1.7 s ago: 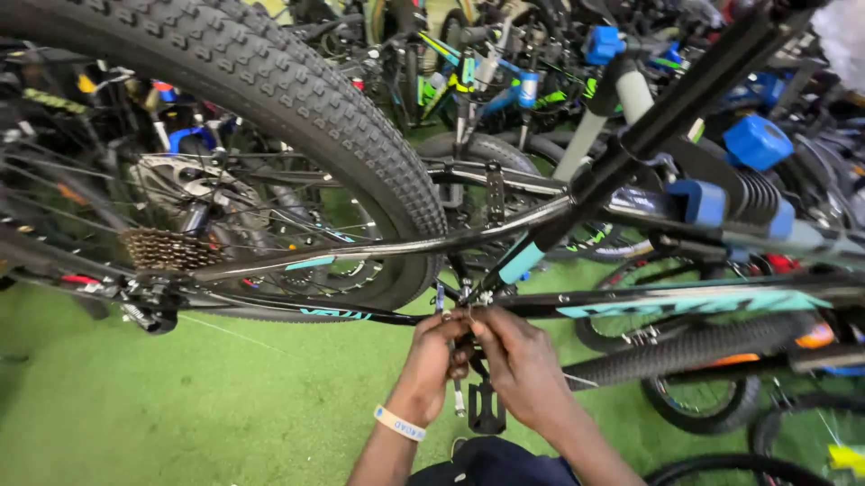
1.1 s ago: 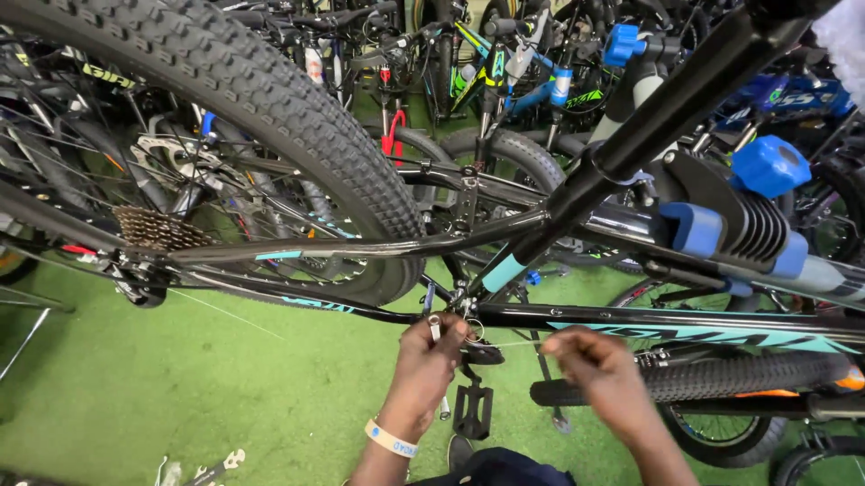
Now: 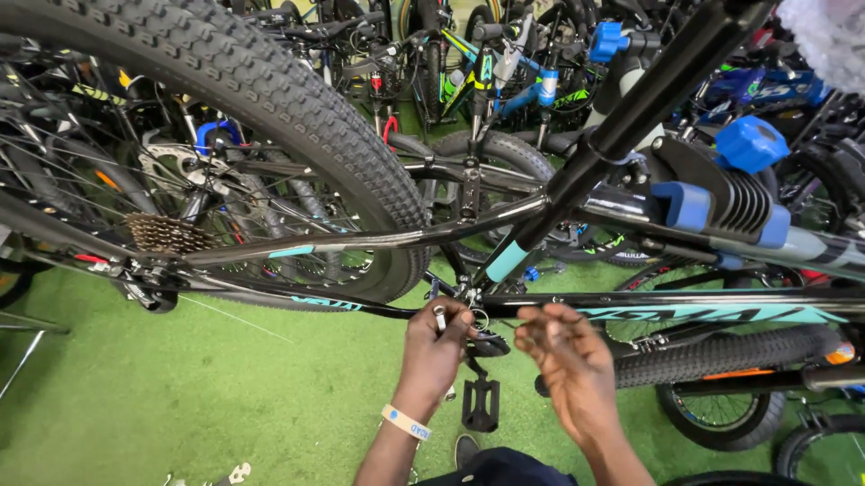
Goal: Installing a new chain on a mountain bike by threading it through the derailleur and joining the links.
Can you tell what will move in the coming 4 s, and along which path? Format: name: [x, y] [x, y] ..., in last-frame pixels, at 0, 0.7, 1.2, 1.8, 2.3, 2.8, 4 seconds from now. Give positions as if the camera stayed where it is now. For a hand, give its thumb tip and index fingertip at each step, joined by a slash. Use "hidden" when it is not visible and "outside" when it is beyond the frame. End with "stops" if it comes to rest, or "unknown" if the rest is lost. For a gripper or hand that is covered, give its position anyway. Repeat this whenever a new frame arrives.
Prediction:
left hand: [470, 315]/[473, 317] [468, 313]/[468, 317] [459, 315]/[464, 319] [463, 314]/[463, 316] [471, 301]/[475, 299] [464, 313]/[471, 312] [463, 310]/[465, 315]
right hand: [551, 330]/[546, 311] [500, 354]/[487, 312] [471, 333]/[471, 307] [567, 300]/[563, 270] [593, 365]/[582, 345] [586, 311]/[597, 298] [478, 313]/[467, 308]

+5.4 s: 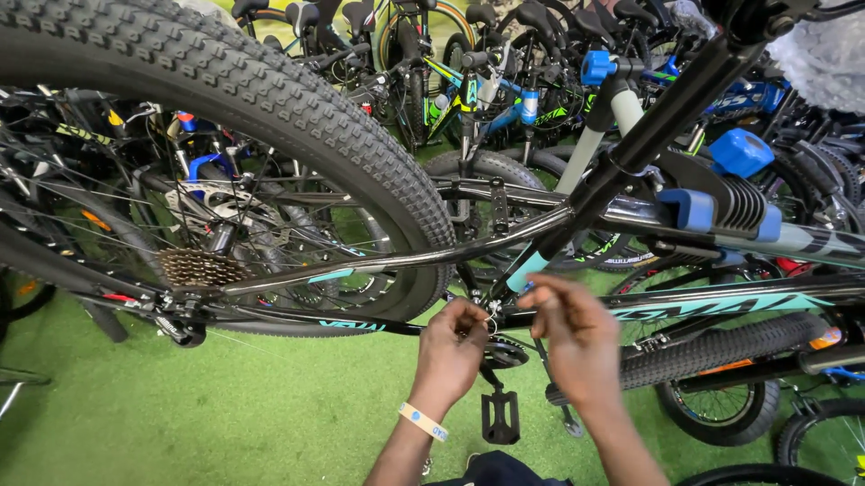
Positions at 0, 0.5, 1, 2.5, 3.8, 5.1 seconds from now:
left hand: [482, 327]/[490, 324] [481, 325]/[487, 320] [482, 327]/[485, 317] [457, 350]/[487, 338] [471, 332]/[467, 323] [484, 332]/[482, 323]
right hand: [540, 298]/[525, 284] [523, 344]/[512, 336] [505, 337]/[497, 328] [505, 334]/[503, 319] [594, 322]/[583, 317] [498, 322]/[495, 318]

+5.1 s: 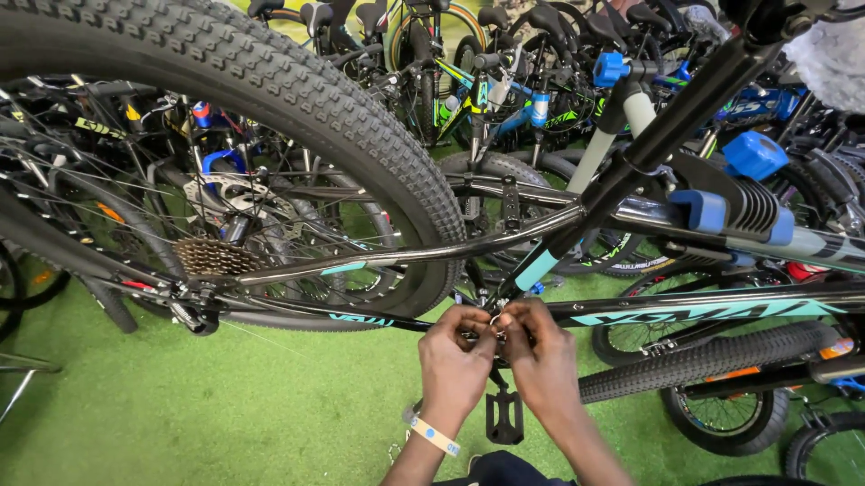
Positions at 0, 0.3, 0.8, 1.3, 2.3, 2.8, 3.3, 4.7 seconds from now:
left hand: [493, 330]/[491, 321] [489, 333]/[491, 320] [494, 333]/[492, 322] [483, 324]/[494, 318] [464, 306]/[473, 303] [425, 360]/[432, 349] [450, 338]/[473, 323] [452, 342]/[470, 335]
right hand: [508, 321]/[504, 317] [576, 296]/[575, 296] [536, 311]/[546, 302] [527, 341]/[511, 331] [528, 319]/[514, 312] [559, 352]/[554, 337] [526, 326]/[509, 320] [519, 326]/[510, 313]

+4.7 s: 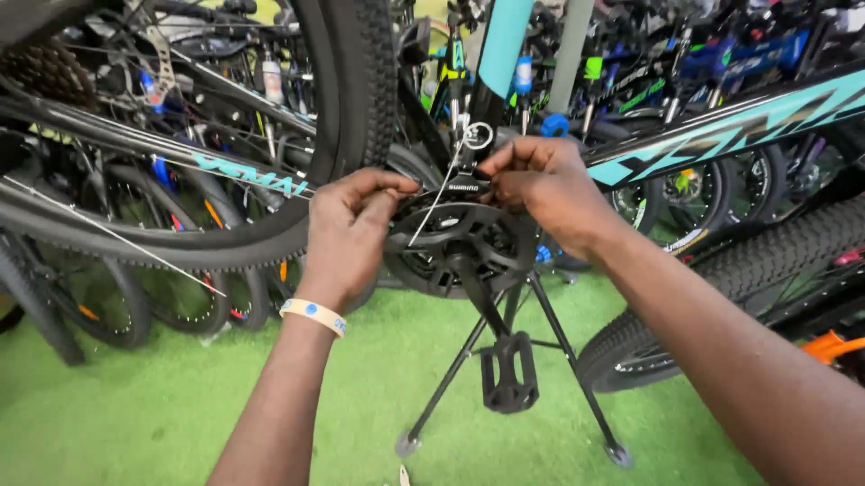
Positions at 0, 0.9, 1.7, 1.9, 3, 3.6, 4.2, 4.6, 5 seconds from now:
left hand: [387, 199]/[418, 189] [386, 193]/[416, 187] [383, 192]/[412, 193] [384, 193]/[412, 192] [384, 196]/[409, 193] [378, 196]/[401, 197] stops
right hand: [498, 189]/[481, 167] [505, 195]/[479, 176] [500, 204]/[480, 182] [499, 204]/[478, 178] [501, 207]/[478, 184] [501, 208]/[477, 185] [505, 208]/[479, 183] [506, 210]/[485, 181] [508, 211]/[491, 177]

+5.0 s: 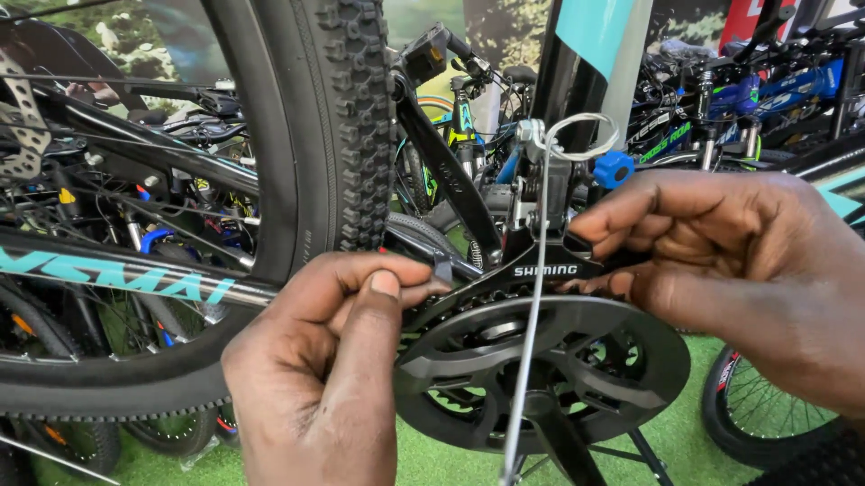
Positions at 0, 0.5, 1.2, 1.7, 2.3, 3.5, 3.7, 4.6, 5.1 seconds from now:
left hand: [382, 275]/[424, 275] [365, 286]/[427, 281] [360, 275]/[428, 269] [356, 280]/[428, 276] [367, 265]/[438, 269] [383, 253]/[440, 261] [393, 259]/[445, 256] [389, 275]/[435, 272] [390, 279]/[442, 280]
right hand: [622, 282]/[579, 226] [627, 278]/[588, 227] [637, 280]/[599, 233] [644, 283]/[589, 226] [636, 287]/[576, 234] [642, 299]/[577, 249] [637, 289]/[577, 242] [637, 294]/[583, 249] [642, 299]/[572, 243]

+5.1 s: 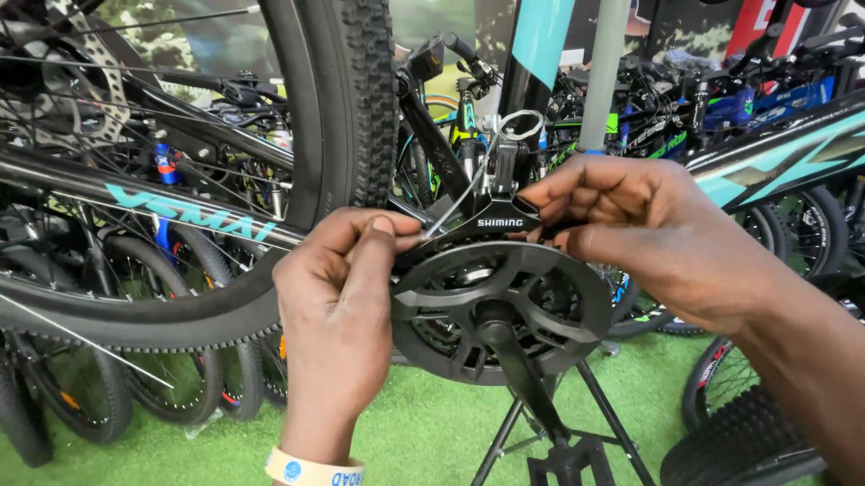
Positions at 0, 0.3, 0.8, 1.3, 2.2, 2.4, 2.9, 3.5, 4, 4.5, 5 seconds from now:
black crankset with pedals: [497, 317] [500, 317] [499, 319] [494, 309] [488, 335] [486, 349] stops
left hand: [381, 224]/[419, 229] [381, 228]/[422, 228] [384, 227]/[422, 227] [393, 226]/[421, 229] [384, 205]/[418, 220] [389, 187]/[414, 224] [338, 233]/[367, 216] [426, 177]/[432, 205] [432, 184]/[433, 205] [410, 192]/[428, 206] [283, 240]/[317, 227]
right hand: [572, 255]/[522, 211] [581, 262]/[523, 208] [540, 252]/[520, 215] [574, 272]/[523, 217] [419, 419]/[412, 442] [376, 397]/[383, 411] [590, 410]/[584, 379] [535, 171]/[530, 209] [535, 181]/[544, 222] [540, 188]/[532, 231] [573, 145]/[542, 187]

